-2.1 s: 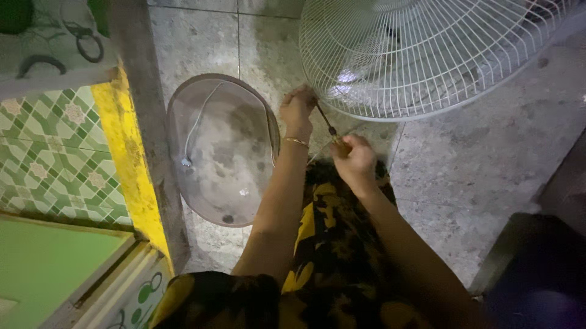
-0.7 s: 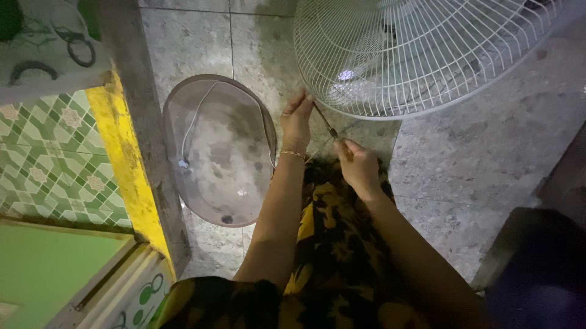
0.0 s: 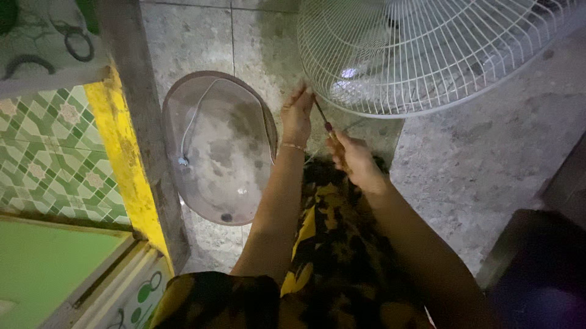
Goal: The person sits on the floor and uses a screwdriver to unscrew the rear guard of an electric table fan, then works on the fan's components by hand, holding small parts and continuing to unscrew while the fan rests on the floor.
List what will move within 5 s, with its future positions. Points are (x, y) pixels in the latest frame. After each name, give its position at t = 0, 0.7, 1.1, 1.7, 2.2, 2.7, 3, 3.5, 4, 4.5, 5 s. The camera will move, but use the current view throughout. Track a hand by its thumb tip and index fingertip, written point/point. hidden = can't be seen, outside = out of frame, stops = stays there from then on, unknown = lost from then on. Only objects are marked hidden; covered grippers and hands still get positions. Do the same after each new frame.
yellow-handled screwdriver: (330, 129) (332, 131) (334, 132) (336, 131) (335, 132) (334, 130) (334, 134) (341, 121) (333, 111) stops
white electric table fan: (423, 44) (425, 45) (424, 45) (425, 44) (425, 44) (426, 45) (426, 44) (431, 32) (424, 42) (428, 32) (424, 38)
left hand: (309, 83)/(306, 73) (311, 85)/(308, 75) (311, 86)/(308, 77) (310, 88)/(308, 80) (312, 89)/(311, 81) (313, 91)/(310, 83) (312, 90)/(311, 82) (318, 88)/(313, 78) (328, 74)/(328, 63) (328, 56)/(333, 51) (323, 60)/(329, 56)
right hand: (337, 132)/(330, 141) (331, 140)/(335, 143) (338, 135)/(338, 143) (336, 136)/(339, 141) (336, 141)/(340, 141) (339, 136)/(336, 140) (341, 133)/(331, 141) (335, 121)/(338, 115) (349, 81)/(346, 81) (354, 71)/(348, 74) (357, 74)/(351, 72)

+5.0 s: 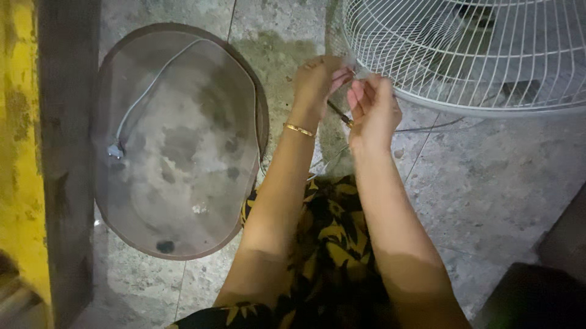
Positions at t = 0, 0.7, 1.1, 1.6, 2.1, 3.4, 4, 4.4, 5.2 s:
white electric table fan: (472, 46) (467, 52) (470, 50) (468, 49) (470, 74) (457, 37) (418, 40) (440, 36) (476, 40)
left hand: (340, 55)/(346, 54) (339, 62)/(344, 65) (340, 64)/(345, 65) (342, 69)/(345, 70) (337, 81)/(340, 81) (400, 98)/(399, 95) (404, 87)/(402, 87) (424, 88)/(424, 88) (445, 105)/(441, 108)
right hand: (383, 76)/(372, 75) (380, 80)/(371, 81) (370, 86)/(372, 86) (365, 89)/(370, 88) (360, 89)/(366, 85) (420, 105)/(419, 104) (435, 92)/(427, 96) (453, 95)/(445, 107) (466, 103)/(448, 101)

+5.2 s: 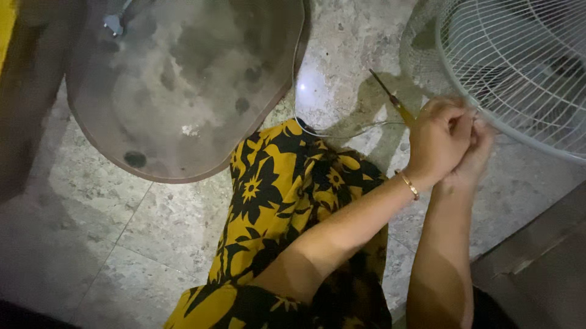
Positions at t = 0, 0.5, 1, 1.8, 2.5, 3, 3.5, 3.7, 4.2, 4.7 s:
white electric table fan: (522, 64) (519, 64) (542, 61) (525, 85) (520, 91) (517, 91) (519, 92) (521, 93) (530, 92) (527, 95)
left hand: (470, 114)/(465, 116) (449, 112)/(446, 113) (374, 112)/(373, 103) (427, 91)/(418, 101) (415, 89)/(414, 91) (425, 93)/(423, 94) (420, 91)/(421, 93) (427, 90)/(423, 95) (436, 90)/(433, 94) (430, 94)/(428, 98)
right hand: (481, 122)/(466, 114) (476, 121)/(455, 106) (442, 113)/(435, 111) (432, 116)/(426, 111) (431, 115)/(428, 118) (435, 117)/(432, 117) (432, 118)/(440, 127) (440, 116)/(450, 119) (466, 109)/(461, 111) (458, 112)/(456, 119)

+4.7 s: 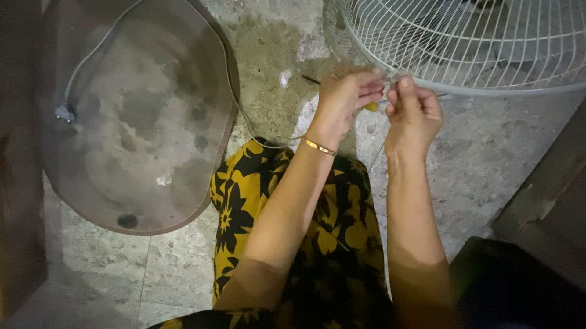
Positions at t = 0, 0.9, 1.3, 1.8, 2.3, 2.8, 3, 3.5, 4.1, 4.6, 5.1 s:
white electric table fan: (467, 38) (457, 51) (465, 40) (469, 33) (473, 36) (482, 43) (482, 45) (468, 40) outside outside outside
left hand: (375, 71)/(376, 74) (368, 77)/(369, 79) (411, 77)/(411, 72) (456, 84)/(459, 98) (448, 87)/(414, 101) (365, 143)/(379, 121) (369, 154)/(380, 135) (375, 154)/(386, 123) (386, 64)/(394, 28) (373, 46)/(365, 47) (420, 81)/(400, 85)
right hand: (406, 79)/(408, 86) (390, 91)/(397, 97) (431, 90)/(426, 84) (480, 94)/(467, 92) (478, 99)/(453, 94) (472, 97)/(461, 91) (470, 95)/(458, 87) (456, 102)/(446, 96) (458, 107)/(450, 100) (431, 107)/(424, 99) (413, 86)/(403, 84)

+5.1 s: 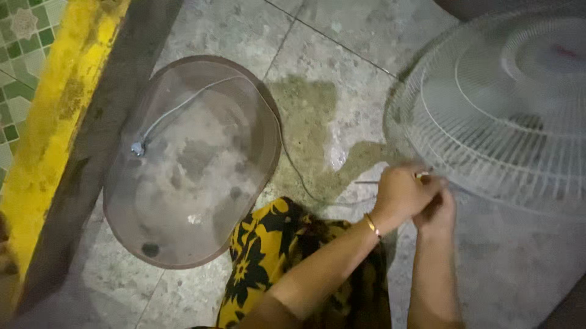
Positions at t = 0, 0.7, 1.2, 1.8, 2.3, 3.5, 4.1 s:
yellow-handled screwdriver: (368, 183) (368, 183) (368, 183) (368, 183) (416, 215) (424, 195) (431, 193)
white electric table fan: (502, 110) (504, 147) (502, 145) (474, 147) (488, 138) (494, 134) (500, 133)
left hand: (444, 178)/(425, 177) (406, 162)/(399, 155) (403, 154)/(396, 145) (364, 145)/(359, 136) (383, 142)/(379, 133) (380, 140)/(378, 130) (380, 128)/(382, 122)
right hand: (439, 179)/(429, 175) (505, 214)/(510, 209) (509, 195)/(549, 200) (403, 184)/(408, 162) (420, 233)/(426, 218) (436, 211)/(442, 197) (444, 215)/(462, 203)

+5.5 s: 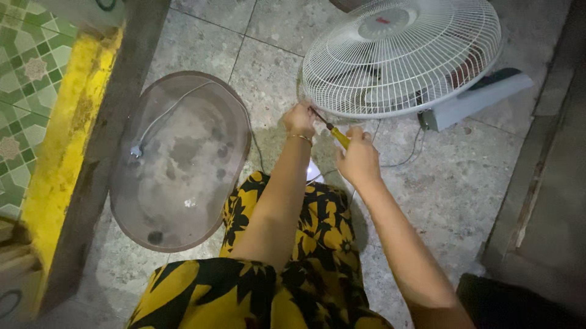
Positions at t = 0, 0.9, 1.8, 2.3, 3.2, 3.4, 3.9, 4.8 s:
yellow-handled screwdriver: (333, 130) (332, 133) (332, 134) (333, 139) (325, 154) (328, 157) (339, 162) (339, 158)
white electric table fan: (407, 59) (408, 62) (411, 62) (408, 69) (407, 80) (406, 80) (399, 95) (398, 96)
left hand: (308, 94)/(307, 95) (302, 93)/(308, 96) (314, 88)/(311, 86) (311, 101)/(308, 98) (311, 115)/(310, 112) (312, 116)/(312, 115) (314, 118)/(313, 114) (316, 118)/(316, 116)
right hand: (338, 144)/(351, 135) (330, 141)/(344, 138) (332, 134)/(335, 143) (335, 140)/(341, 144) (327, 152)/(323, 163) (329, 160)/(322, 165) (341, 175)/(347, 167) (342, 170)/(347, 164)

